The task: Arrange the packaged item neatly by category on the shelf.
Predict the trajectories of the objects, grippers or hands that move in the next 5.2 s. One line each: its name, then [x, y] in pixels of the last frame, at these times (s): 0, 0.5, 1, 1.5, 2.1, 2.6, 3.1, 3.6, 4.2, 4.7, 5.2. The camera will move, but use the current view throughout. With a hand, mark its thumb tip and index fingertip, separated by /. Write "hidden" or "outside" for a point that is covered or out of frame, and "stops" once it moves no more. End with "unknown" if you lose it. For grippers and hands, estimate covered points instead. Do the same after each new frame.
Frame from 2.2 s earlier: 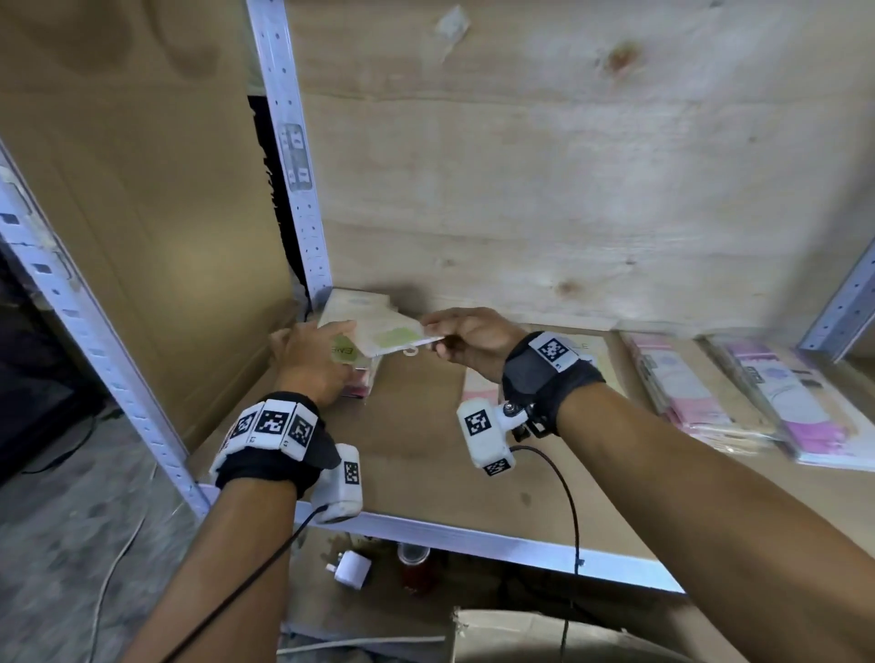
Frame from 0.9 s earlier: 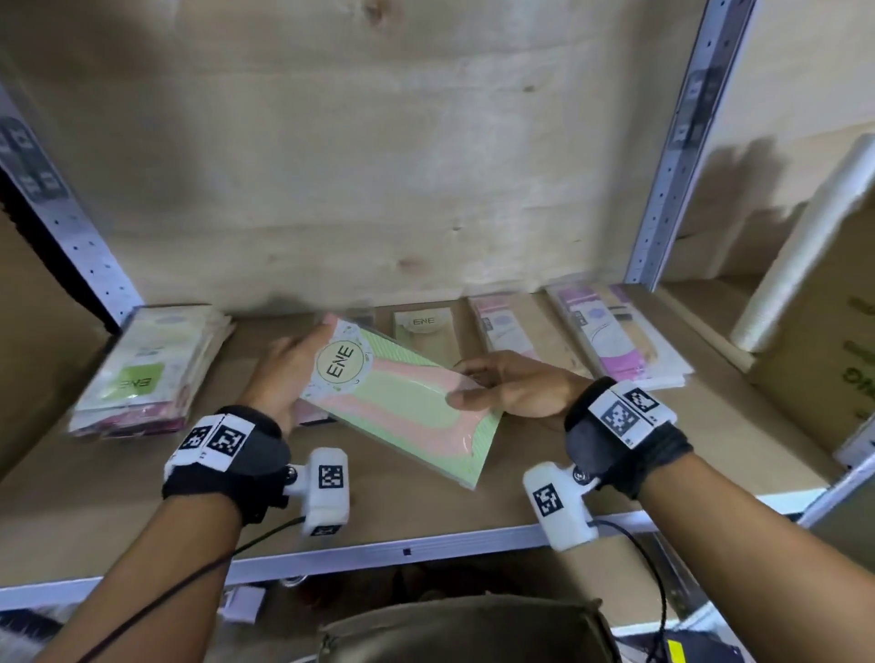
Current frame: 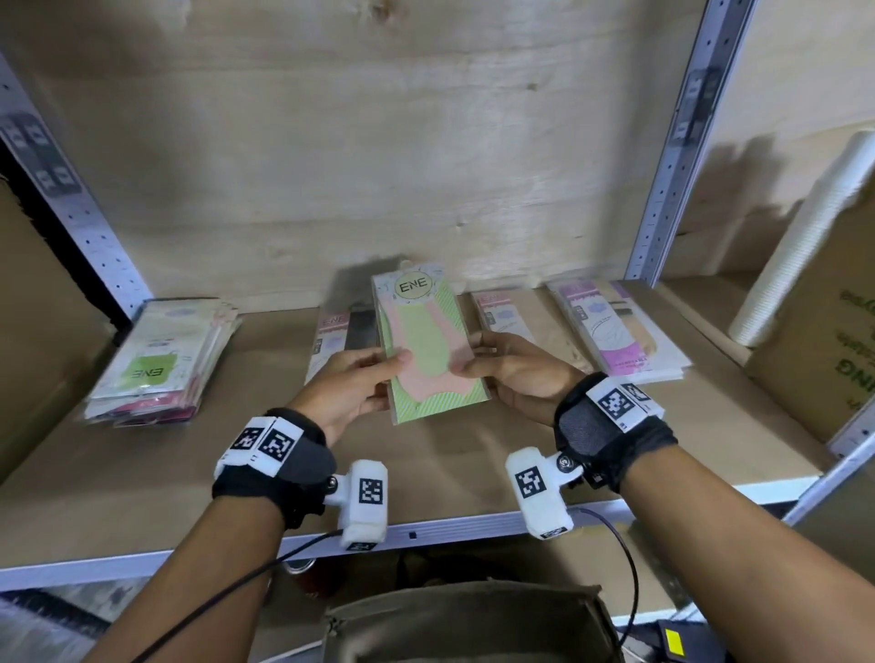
green packet of pink foot socks: [428, 342] [418, 331] [425, 350] [414, 352] [414, 347] [427, 346] [431, 346] [408, 351] stops
green packet of grey foot socks: [159, 350] [159, 350] [159, 350] [159, 350] [159, 350] [159, 350] [159, 350] [159, 350] [162, 348] [183, 346] [271, 308]
left hand: [410, 355]/[414, 362] [378, 337]/[395, 346] [408, 382]/[402, 378] [391, 384]/[383, 370] [386, 381]/[374, 364] [398, 383]/[396, 363] [400, 380]/[399, 361] [306, 350]/[319, 340] [119, 390]/[124, 401] [113, 402]/[142, 364] [223, 323]/[212, 330]
right hand: [455, 374]/[448, 355] [439, 365]/[441, 357] [443, 378]/[447, 366] [442, 382]/[452, 363] [440, 381]/[452, 355] [455, 376]/[458, 359] [453, 379]/[462, 361] [403, 375]/[401, 355] [182, 382]/[190, 367] [212, 357]/[205, 350] [315, 271]/[309, 282]

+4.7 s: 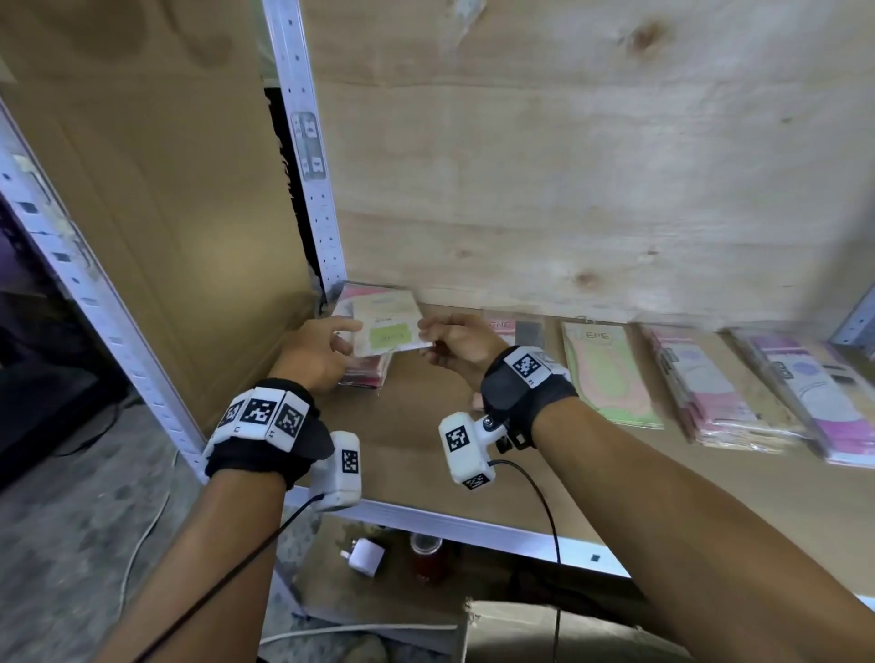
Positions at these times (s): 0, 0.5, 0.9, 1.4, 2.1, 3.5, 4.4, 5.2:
green packet of grey foot socks: [387, 323] [493, 305] [591, 347] [624, 418] [635, 415] [622, 369] [621, 385] [621, 385]
pink packet of black stockings: [350, 301] [350, 301] [350, 301] [350, 301] [350, 301] [350, 301] [350, 301] [361, 328]
left hand: [337, 360]/[357, 332] [454, 312]/[439, 315] [567, 324]/[557, 338] [560, 318]/[559, 330] [564, 322]/[563, 338] [597, 392]/[578, 382] [532, 352]/[528, 351] [349, 352]/[334, 361]
right hand: [422, 338]/[420, 331] [554, 279]/[546, 288] [617, 359]/[622, 374] [655, 435]/[674, 451] [668, 428]/[668, 429] [648, 399]/[646, 383] [628, 392]/[617, 385] [383, 360]/[387, 357]

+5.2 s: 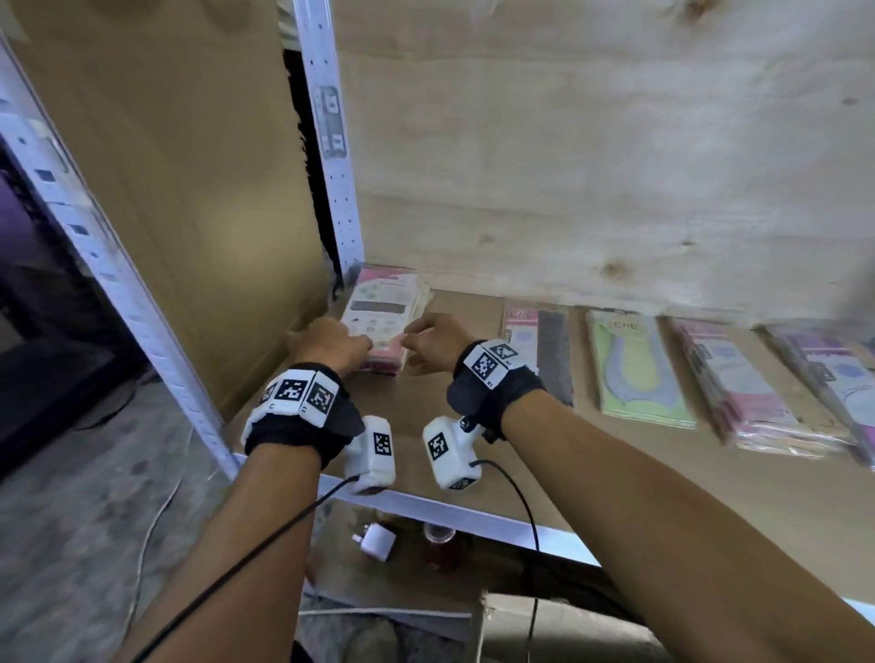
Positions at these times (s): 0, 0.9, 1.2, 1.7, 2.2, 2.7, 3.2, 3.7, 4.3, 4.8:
pink packet of black stockings: [379, 313] [541, 298] [643, 338] [697, 391] [720, 449] [691, 393] [675, 423] [676, 414] [693, 404] [667, 404]
left hand: [367, 338]/[351, 346] [516, 288]/[512, 284] [625, 297]/[619, 302] [646, 319]/[590, 287] [721, 405]/[711, 408] [652, 353]/[633, 349] [577, 326]/[577, 342] [596, 336]/[595, 353] [563, 317]/[581, 359] [656, 441]/[650, 431]
right hand: [402, 347]/[407, 345] [634, 259]/[610, 292] [702, 327]/[679, 334] [757, 423]/[729, 398] [830, 400]/[806, 380] [736, 419]/[709, 402] [755, 437]/[738, 421] [771, 426]/[751, 412] [779, 412]/[748, 405] [707, 448]/[717, 429]

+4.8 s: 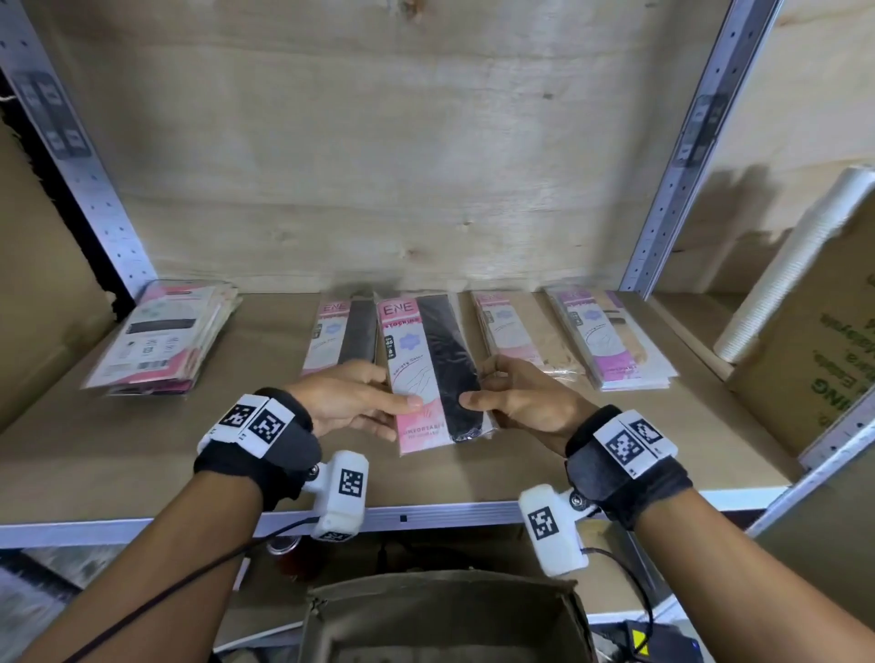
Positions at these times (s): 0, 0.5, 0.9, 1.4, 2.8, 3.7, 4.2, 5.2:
pink packet of black stockings: [431, 369] [390, 342] [344, 314] [335, 342] [339, 330] stops
pink packet of beige stockings: [156, 334] [156, 334] [156, 334] [156, 334] [164, 331] [207, 348] [205, 295] [415, 382]
green packet of grey foot socks: hidden hidden hidden hidden hidden [225, 396] [214, 359] [214, 359]
left hand: [420, 404]/[425, 396] [362, 366]/[359, 355] [314, 352]/[314, 329] [309, 377]/[305, 372] [134, 361]/[122, 361] [165, 352]/[173, 364] [202, 255]/[223, 281] [337, 295]/[337, 313]
right hand: [462, 401]/[474, 383] [414, 387]/[429, 369] [362, 345]/[385, 324] [354, 374]/[371, 361] [198, 356]/[203, 345] [244, 375]/[249, 369] [292, 342]/[275, 318] [471, 385]/[457, 367]

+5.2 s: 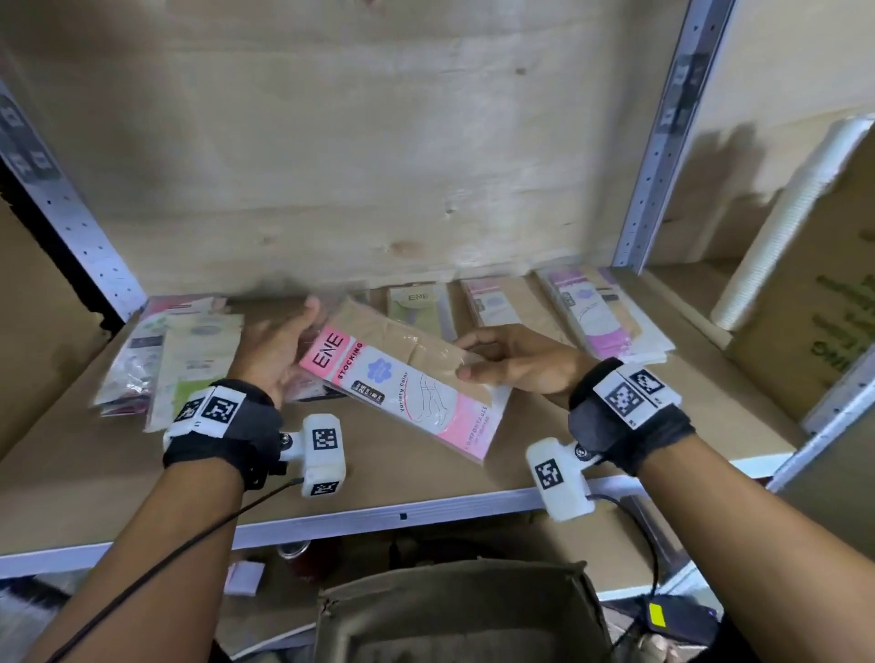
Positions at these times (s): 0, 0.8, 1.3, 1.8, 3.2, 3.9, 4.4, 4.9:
pink packet of beige stockings: [407, 379] [441, 368] [494, 311] [513, 285] [520, 313] [506, 333] stops
left hand: [320, 297]/[324, 316] [347, 313]/[361, 345] [438, 300]/[451, 324] [479, 305]/[480, 298] [499, 337]/[485, 326] [396, 301]/[393, 300] [179, 348]/[176, 350] [181, 377]/[175, 399]
right hand: [463, 378]/[448, 360] [502, 353]/[489, 348] [536, 321]/[536, 305] [543, 310]/[551, 296] [554, 331]/[553, 315] [533, 306]/[524, 303] [268, 356]/[257, 354] [225, 381]/[234, 379]

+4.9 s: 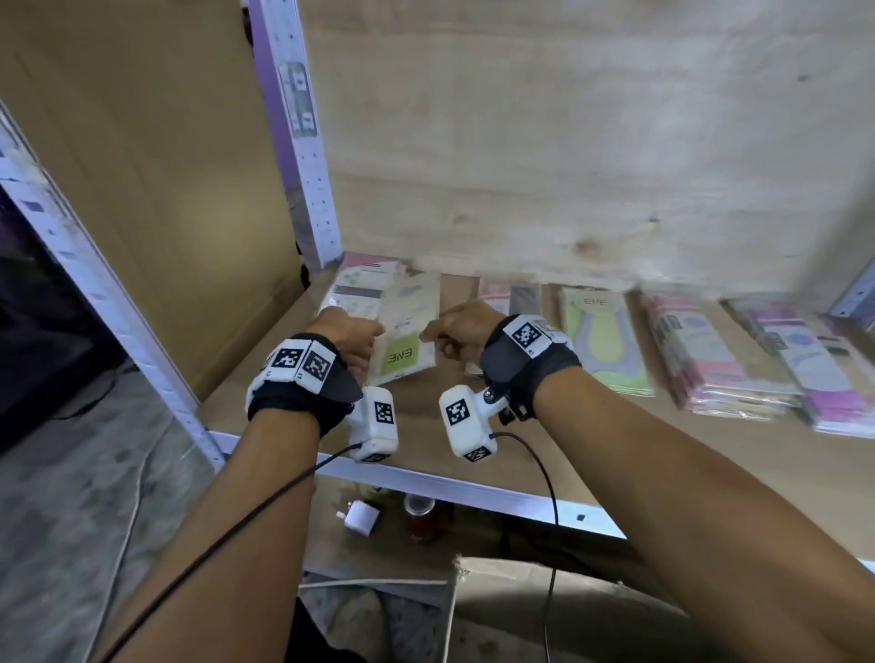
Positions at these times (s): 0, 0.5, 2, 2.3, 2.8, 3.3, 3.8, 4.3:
green packet of grey foot socks: [405, 328] [420, 251] [676, 319] [696, 327] [625, 391] [618, 378] [654, 338] [614, 309]
left hand: [382, 328]/[371, 345] [448, 224]/[459, 283] [620, 341]/[604, 322] [664, 336]/[635, 345] [565, 297]/[564, 302] [554, 295]/[551, 306] [628, 385]/[612, 367] [583, 348]/[572, 335]
right hand: [423, 341]/[434, 341] [471, 296]/[465, 279] [762, 329]/[738, 326] [723, 339]/[718, 331] [678, 382]/[659, 378] [694, 394]/[673, 379] [687, 372]/[688, 363] [632, 353]/[653, 328]

